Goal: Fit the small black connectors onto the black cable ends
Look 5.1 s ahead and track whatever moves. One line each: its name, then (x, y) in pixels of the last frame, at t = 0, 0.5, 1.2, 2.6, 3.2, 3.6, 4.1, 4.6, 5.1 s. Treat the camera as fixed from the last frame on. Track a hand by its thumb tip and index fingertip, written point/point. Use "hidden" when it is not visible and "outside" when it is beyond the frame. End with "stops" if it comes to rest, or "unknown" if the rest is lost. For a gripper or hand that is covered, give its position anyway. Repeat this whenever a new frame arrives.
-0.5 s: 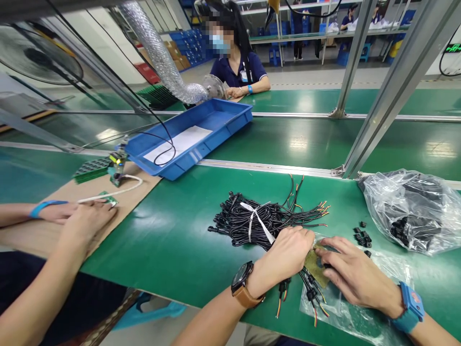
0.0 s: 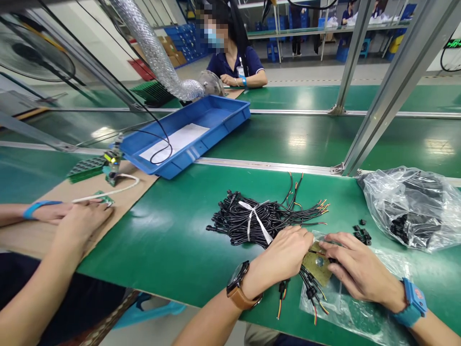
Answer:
black cable: (312, 251) (311, 249) (318, 245) (316, 241) (316, 240) (316, 239) (316, 239) (316, 240) (329, 243)
small black connector: hidden hidden (338, 234) (325, 243) (323, 241) (322, 240) (322, 240) (321, 241) (336, 241)
left hand: (302, 246)/(305, 252) (297, 249)/(301, 253) (324, 255)/(327, 249) (314, 241)/(315, 245) (312, 240)/(310, 251) (309, 238)/(312, 245) (311, 237)/(313, 242) (309, 236)/(312, 242) (318, 239)/(316, 243)
right hand: (331, 267)/(322, 258) (329, 271)/(321, 262) (339, 239)/(334, 231) (330, 249)/(325, 245) (324, 247)/(320, 246) (323, 246)/(321, 246) (320, 244)/(319, 244) (319, 245)/(317, 244) (327, 249)/(331, 241)

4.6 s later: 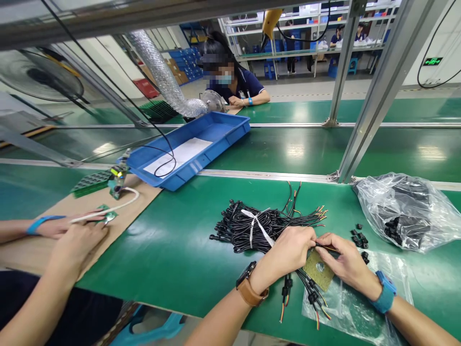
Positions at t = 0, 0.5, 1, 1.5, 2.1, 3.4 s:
black cable: (316, 244) (329, 247) (316, 242) (315, 242) (315, 242) hidden
small black connector: (321, 245) (336, 245) (321, 243) (320, 244) (321, 243) hidden
left hand: (309, 240)/(312, 246) (318, 243)/(316, 247) (309, 241)/(313, 244) (308, 240)/(313, 246) (310, 241)/(313, 246) (310, 249)/(312, 235)
right hand: (319, 249)/(317, 248) (327, 253)/(331, 245) (322, 248)/(320, 244) (319, 247)/(317, 247) (322, 249)/(319, 239) (339, 234)/(346, 214)

